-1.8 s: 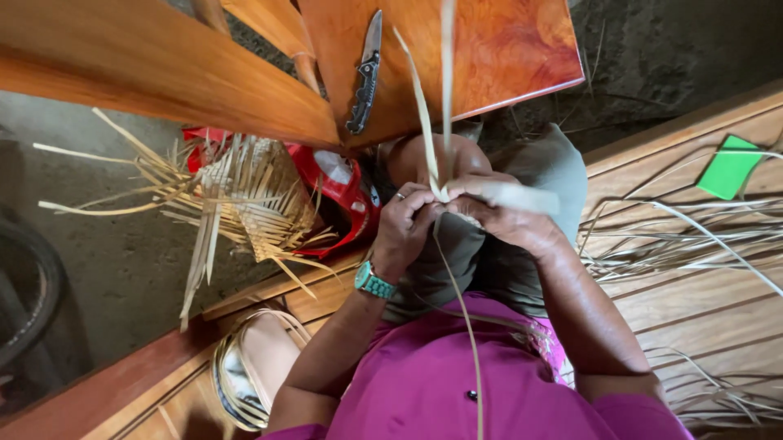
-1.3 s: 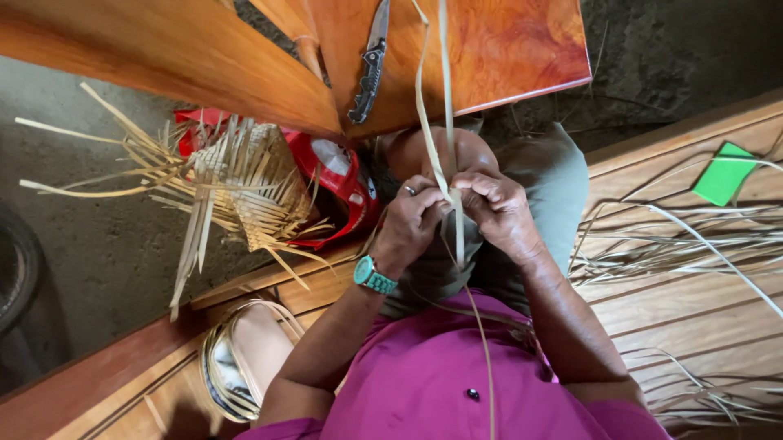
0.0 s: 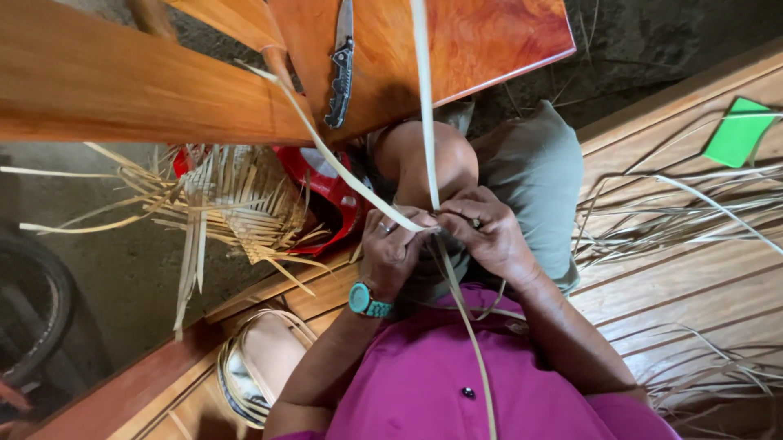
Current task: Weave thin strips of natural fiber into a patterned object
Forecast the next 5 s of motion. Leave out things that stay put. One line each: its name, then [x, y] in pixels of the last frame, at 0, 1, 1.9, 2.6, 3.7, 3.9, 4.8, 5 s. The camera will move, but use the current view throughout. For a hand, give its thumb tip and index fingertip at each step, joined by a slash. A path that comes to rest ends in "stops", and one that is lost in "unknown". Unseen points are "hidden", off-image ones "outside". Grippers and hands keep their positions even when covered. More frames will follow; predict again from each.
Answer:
braided fiber strips with loose ends: [434, 224] [428, 218] [419, 216] [410, 205] [421, 216] [412, 214] [438, 222] [432, 225]
left hand: [436, 226]/[435, 220] [430, 226]/[421, 220] [414, 218]/[420, 218] [417, 218]/[420, 216] [417, 216]/[414, 211] [409, 214]/[409, 209] [428, 229]/[443, 231] [421, 226]/[437, 237]
right hand: [441, 218]/[437, 212] [438, 222]/[426, 213] [424, 228]/[413, 215] [411, 216]/[413, 212] [446, 177]/[437, 177] [467, 206]/[453, 205] [453, 222]/[450, 210] [453, 224]/[441, 211]

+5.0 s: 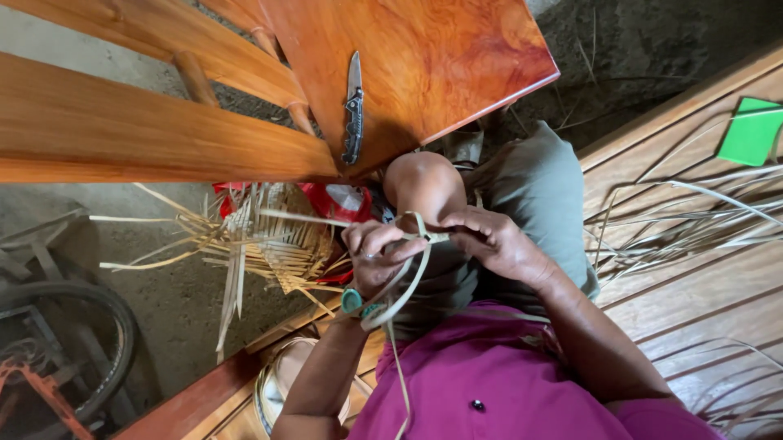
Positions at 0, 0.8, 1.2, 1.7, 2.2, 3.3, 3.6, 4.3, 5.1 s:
braided fiber strips with loose ends: [431, 237] [431, 235] [428, 237] [424, 236] [421, 234] [418, 226] [417, 230] [417, 236] [423, 236]
left hand: [419, 238]/[435, 247] [428, 241]/[423, 236] [430, 239]/[424, 235] [425, 235]/[420, 234] [422, 236]/[422, 234] [424, 214]/[425, 228] [422, 247]/[422, 239] [368, 287]/[350, 263] [410, 235]/[413, 234]
right hand: [451, 237]/[440, 225] [435, 239]/[430, 234] [428, 232]/[429, 230] [430, 235]/[434, 231] [425, 235]/[426, 227] [428, 240]/[416, 234] [432, 237]/[418, 233] [430, 241]/[414, 233] [432, 241]/[440, 226]

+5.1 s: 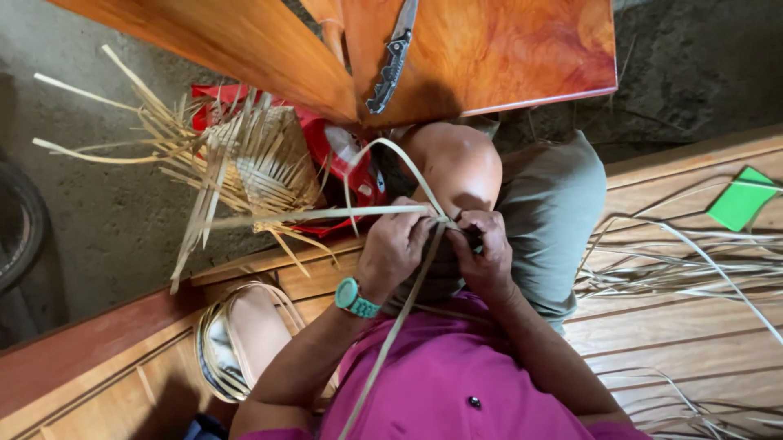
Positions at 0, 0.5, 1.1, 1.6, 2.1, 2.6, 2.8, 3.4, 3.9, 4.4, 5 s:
braided fiber strips with loose ends: [444, 220] [445, 222] [441, 210] [438, 201] [440, 202] [445, 200] [439, 209] [433, 214] [431, 226] [425, 215] [451, 217]
left hand: [434, 216]/[436, 216] [437, 220]/[436, 221] [435, 217]/[438, 212] [433, 215]/[438, 210] [435, 208]/[437, 204] [436, 200]/[445, 199] [434, 212]/[435, 206] [428, 224]/[430, 218] [428, 224]/[432, 217] [428, 228]/[429, 222] [442, 216]/[438, 214]
right hand: [448, 227]/[463, 214] [447, 225]/[459, 216] [440, 203]/[441, 209] [434, 208]/[432, 201] [447, 214]/[441, 192] [447, 216]/[433, 214] [449, 214]/[446, 200] [432, 218]/[425, 219] [448, 245]/[433, 237] [436, 214]/[425, 206] [461, 229]/[455, 217]

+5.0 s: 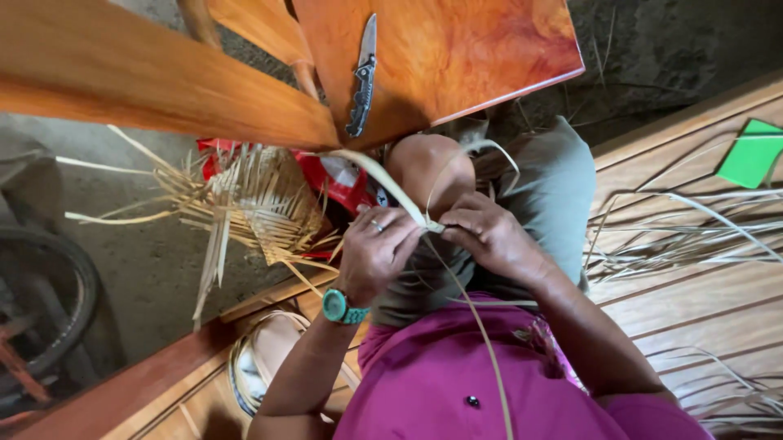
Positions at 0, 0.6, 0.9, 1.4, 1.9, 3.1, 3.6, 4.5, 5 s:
braided fiber strips with loose ends: [432, 226] [419, 210] [419, 210] [427, 216] [432, 243] [444, 244] [448, 247] [447, 248] [431, 221]
left hand: [422, 226]/[419, 225] [415, 211]/[419, 203] [419, 214]/[419, 211] [425, 216]/[421, 216] [435, 250]/[439, 250] [431, 252]/[446, 250] [438, 259]/[445, 253] [440, 248]/[447, 245] [424, 220]/[415, 221]
right hand: [445, 236]/[437, 225] [433, 216]/[440, 205] [429, 209]/[416, 199] [435, 236]/[422, 233] [443, 233]/[437, 235] [439, 227]/[456, 250] [449, 237]/[445, 234] [453, 251]/[464, 247] [482, 237]/[467, 243]

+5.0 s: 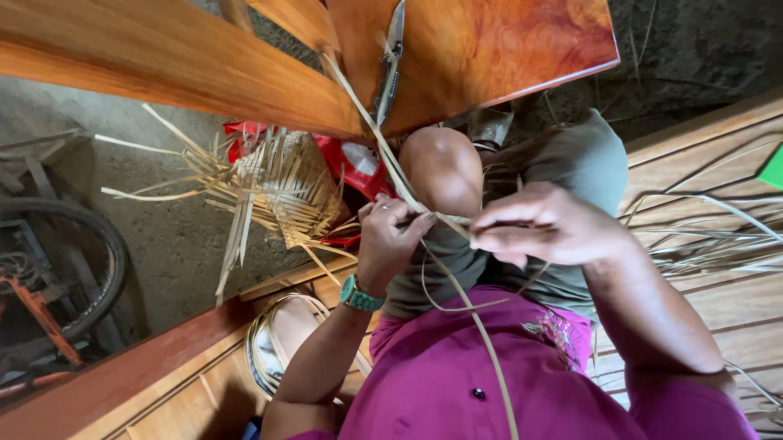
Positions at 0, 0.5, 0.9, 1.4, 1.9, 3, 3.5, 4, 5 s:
braided fiber strips with loose ends: [440, 219] [436, 228] [440, 231] [438, 223] [433, 224] [424, 225] [416, 218] [421, 221] [433, 231]
left hand: [434, 217]/[425, 217] [443, 233]/[440, 228] [447, 237]/[446, 235] [441, 226]/[432, 234] [436, 216]/[427, 233] [424, 223]/[426, 225] [425, 226]/[430, 220] [419, 230]/[424, 229] [427, 235]/[430, 233]
right hand: [490, 239]/[475, 244] [443, 225]/[453, 222] [444, 225]/[453, 228] [443, 229]/[442, 217] [447, 231]/[436, 223] [425, 246]/[413, 234] [425, 233]/[406, 219] [421, 210]/[421, 213] [453, 244]/[431, 232]

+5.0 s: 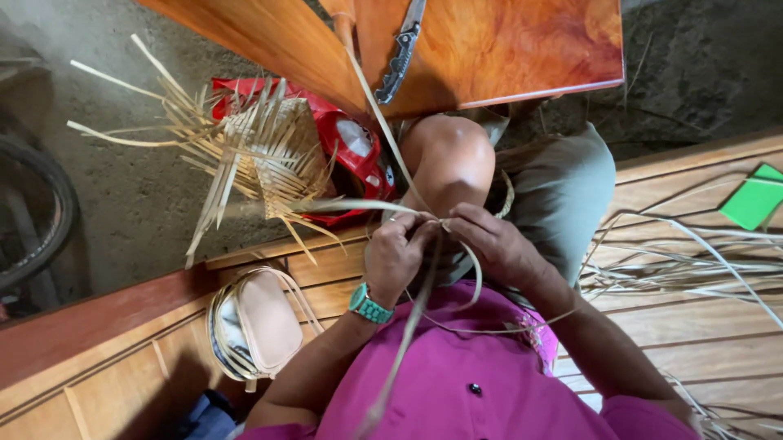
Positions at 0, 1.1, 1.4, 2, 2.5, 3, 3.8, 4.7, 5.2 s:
braided fiber strips with loose ends: [442, 222] [452, 206] [455, 202] [446, 199] [439, 198] [444, 197] [436, 205] [433, 202] [424, 199]
left hand: [434, 226]/[436, 225] [445, 204]/[448, 200] [455, 205]/[454, 198] [445, 206]/[449, 204] [441, 198]/[441, 199] [442, 202]/[442, 204] [437, 215]/[431, 207] [420, 210]/[425, 205] [419, 205]/[425, 199]
right hand: [462, 237]/[442, 223] [459, 214]/[465, 207] [460, 208]/[469, 208] [448, 193]/[452, 193] [441, 187]/[446, 194] [449, 194]/[452, 200] [446, 210]/[436, 199] [439, 208]/[436, 198] [430, 212]/[417, 207]

